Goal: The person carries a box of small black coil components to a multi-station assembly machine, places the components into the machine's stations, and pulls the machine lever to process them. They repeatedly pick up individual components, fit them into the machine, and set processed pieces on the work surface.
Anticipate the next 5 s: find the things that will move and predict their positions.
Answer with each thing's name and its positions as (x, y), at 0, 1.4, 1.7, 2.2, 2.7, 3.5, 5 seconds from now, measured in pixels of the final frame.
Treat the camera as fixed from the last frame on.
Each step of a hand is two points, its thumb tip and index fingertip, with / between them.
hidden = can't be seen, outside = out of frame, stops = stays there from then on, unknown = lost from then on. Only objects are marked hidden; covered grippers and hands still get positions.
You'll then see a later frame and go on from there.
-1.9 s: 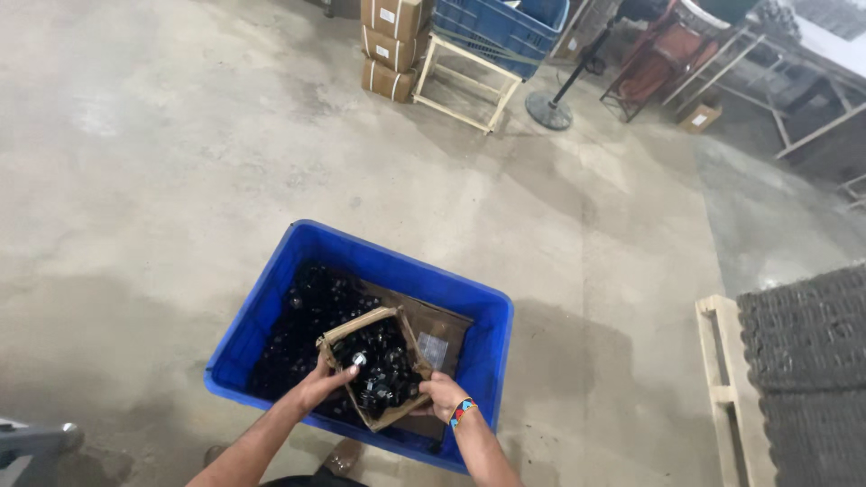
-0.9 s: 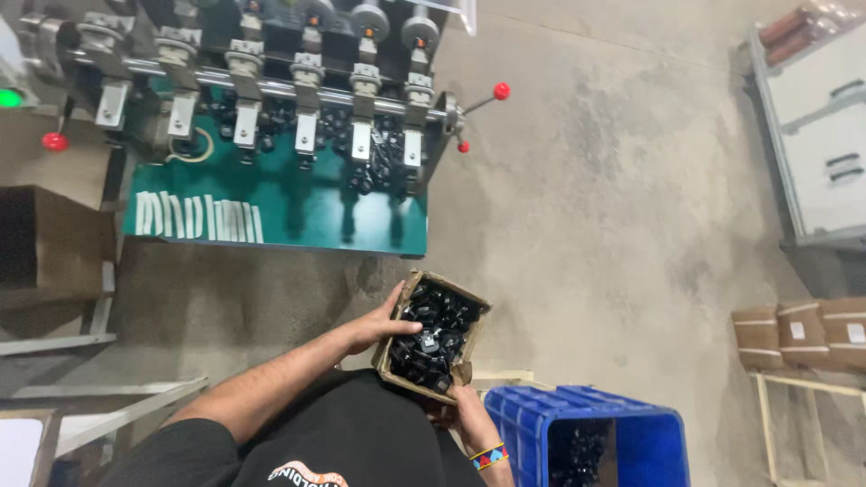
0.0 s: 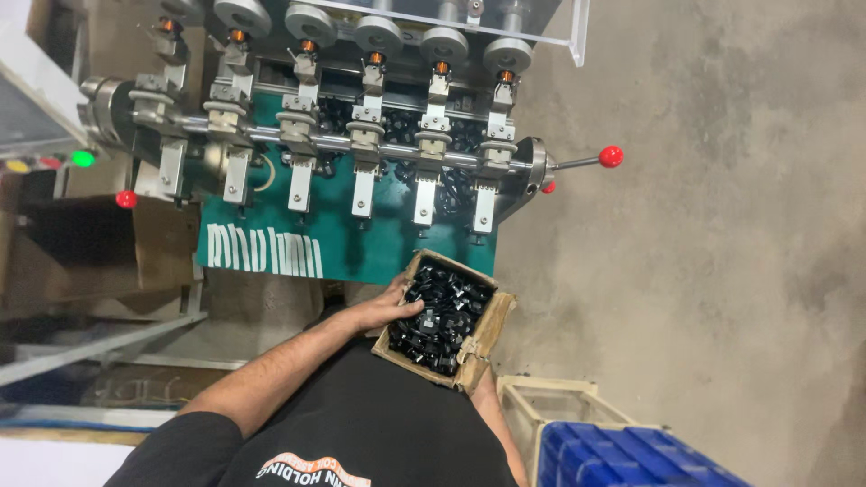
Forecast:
small cardboard box: (442, 321) (325, 198) (332, 206) (331, 196) (361, 223) (376, 264) (431, 275)
bunch of small black coil components: (438, 318) hidden hidden (363, 182) stops
left hand: (425, 304)/(428, 275) (247, 178)/(258, 157) (255, 179)/(251, 163) (295, 218)/(291, 207) (320, 223)/(319, 214) (338, 236)/(360, 212) (338, 244)/(346, 227)
right hand: (499, 333)/(476, 315) (337, 201)/(369, 187) (353, 200)/(384, 196) (362, 188)/(383, 191) (380, 215)/(411, 239) (396, 263)/(425, 275) (453, 272)/(483, 291)

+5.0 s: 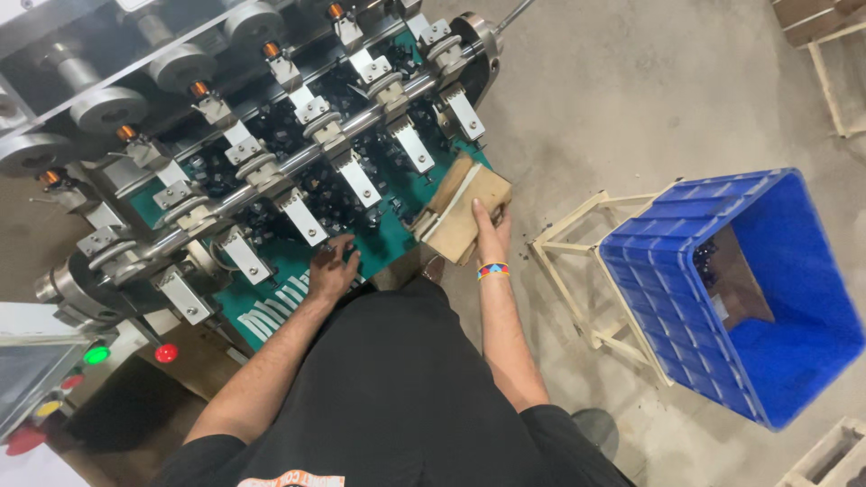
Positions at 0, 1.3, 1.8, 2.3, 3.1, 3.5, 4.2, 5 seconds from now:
small cardboard box: (463, 208) (740, 301) stops
roll of masking tape: (223, 252) (223, 252) (223, 252) (223, 252) (223, 252) (223, 252) (235, 246) (423, 241)
left hand: (363, 246)/(356, 227) (386, 263)/(377, 251) (382, 206)/(380, 186) (361, 224)/(357, 217) (391, 259)/(389, 255) (300, 269)/(294, 266) (234, 256)/(236, 254) (410, 254)/(378, 214)
right hand: (476, 192)/(502, 188) (420, 235)/(467, 169) (378, 175)/(383, 145) (424, 175)/(424, 137) (399, 212)/(386, 201) (391, 227)/(385, 219) (400, 272)/(396, 255) (434, 260)/(434, 253)

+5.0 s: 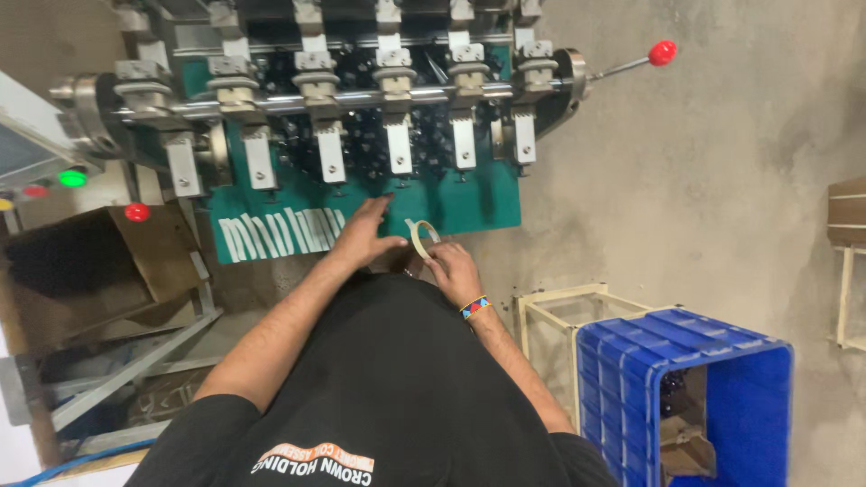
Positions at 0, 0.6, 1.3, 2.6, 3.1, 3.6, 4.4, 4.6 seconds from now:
roll of masking tape: (424, 239) (445, 279) (426, 267) (420, 272) (409, 264) (418, 270) (408, 268) (401, 269)
left hand: (407, 243)/(397, 192) (446, 235)/(439, 228) (433, 212)/(432, 194) (416, 258)/(407, 248) (415, 218)/(405, 190) (409, 205)/(406, 197) (404, 204)/(401, 199) (405, 204)/(399, 181)
right hand: (426, 260)/(428, 253) (444, 257)/(438, 275) (418, 244)/(418, 263) (403, 262)/(401, 262) (397, 232)/(394, 255) (416, 234)/(403, 250) (404, 229)/(392, 249) (390, 227)/(382, 247)

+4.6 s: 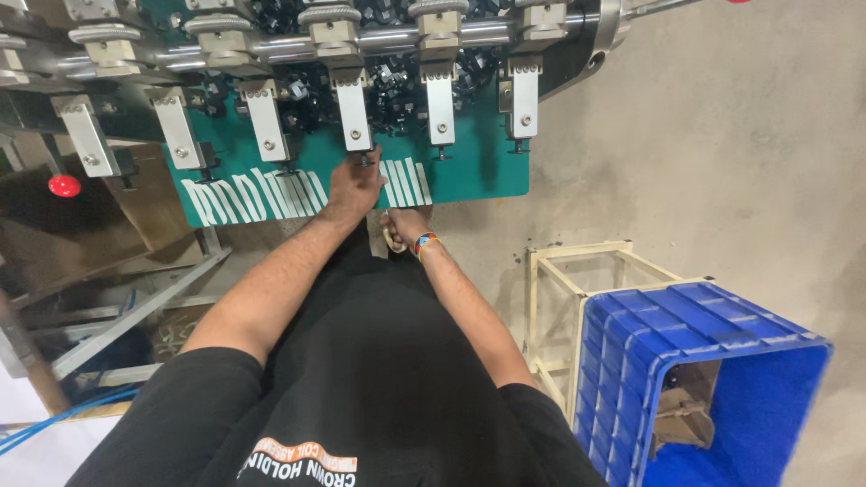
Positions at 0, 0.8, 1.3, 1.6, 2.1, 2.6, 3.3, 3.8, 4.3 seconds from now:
roll of masking tape: (392, 237) (382, 232) (386, 235) (378, 231) (381, 248) (372, 240) (377, 241) (373, 245) (366, 250)
left hand: (392, 167)/(384, 138) (384, 173)/(378, 154) (384, 189)/(356, 138) (383, 193)/(354, 143) (377, 187)/(366, 175) (377, 233)/(365, 207) (356, 188)/(336, 159) (370, 195)/(341, 170) (355, 191)/(348, 188)
right hand: (376, 192)/(367, 215) (372, 191)/(359, 207) (375, 194)/(364, 209) (359, 205)/(360, 227) (367, 212)/(358, 230) (342, 235)/(348, 228) (352, 197)/(348, 226) (356, 224)/(355, 249) (351, 215)/(342, 234)

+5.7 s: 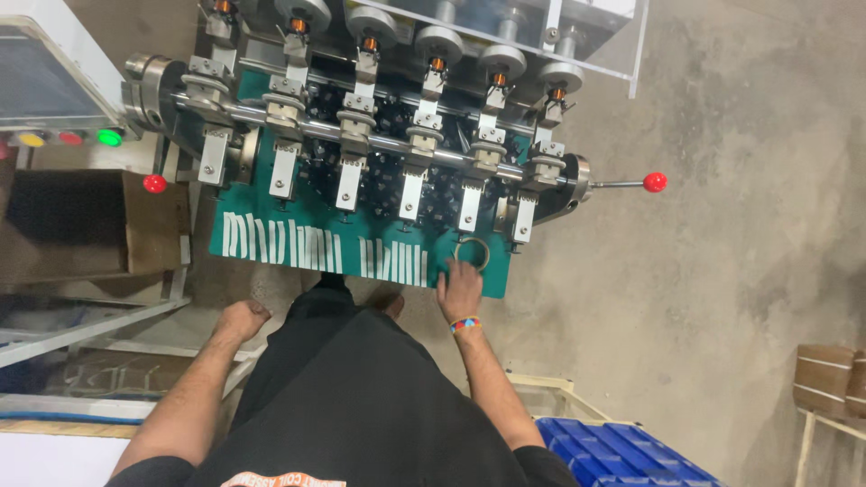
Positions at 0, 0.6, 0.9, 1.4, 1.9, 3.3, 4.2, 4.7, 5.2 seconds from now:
roll of masking tape: (471, 254) (471, 254) (471, 254) (471, 254) (471, 254) (372, 321) (341, 319) (337, 310) (341, 300)
left hand: (285, 303)/(275, 302) (120, 143)/(132, 164) (157, 121)/(172, 155) (163, 133)/(176, 148) (102, 124)/(149, 128) (370, 311)/(364, 303) (359, 238)/(363, 220) (347, 278)/(341, 267) (347, 247)/(344, 222)
right hand: (438, 272)/(445, 256) (643, 203)/(621, 203) (638, 134)/(640, 141) (647, 162)/(657, 181) (568, 189)/(568, 195) (369, 326)/(370, 318) (337, 275)/(327, 300) (326, 283)/(320, 293) (332, 269)/(334, 283)

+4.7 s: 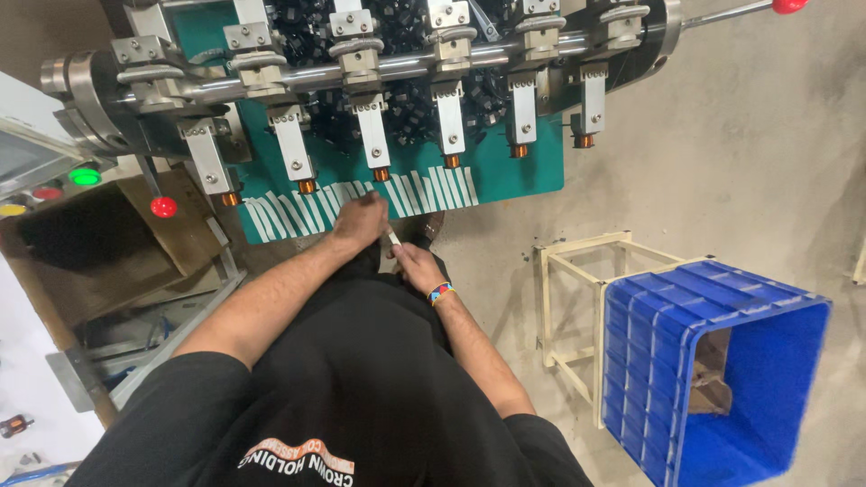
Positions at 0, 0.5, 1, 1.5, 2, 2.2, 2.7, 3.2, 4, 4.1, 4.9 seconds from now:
roll of masking tape: (401, 256) (398, 242) (311, 162) (283, 160) stops
black-handled scissors: (489, 30) (489, 30) (489, 30) (489, 30) (536, 90) (553, 112) outside outside outside outside outside
left hand: (400, 221)/(390, 213) (389, 191)/(375, 164) (299, 264)/(291, 262) (296, 291)/(294, 294) (384, 229)/(370, 237) (418, 224)/(410, 222) (600, 25)/(586, 22) outside outside outside outside
right hand: (383, 236)/(379, 246) (380, 216)/(386, 229) (312, 188)/(286, 153) (429, 117)/(441, 75) (503, 76)/(509, 54) (517, 143)/(525, 115) (834, 57)/outside (683, 28)/outside (640, 43)/outside (614, 36)/outside (528, 35)/outside

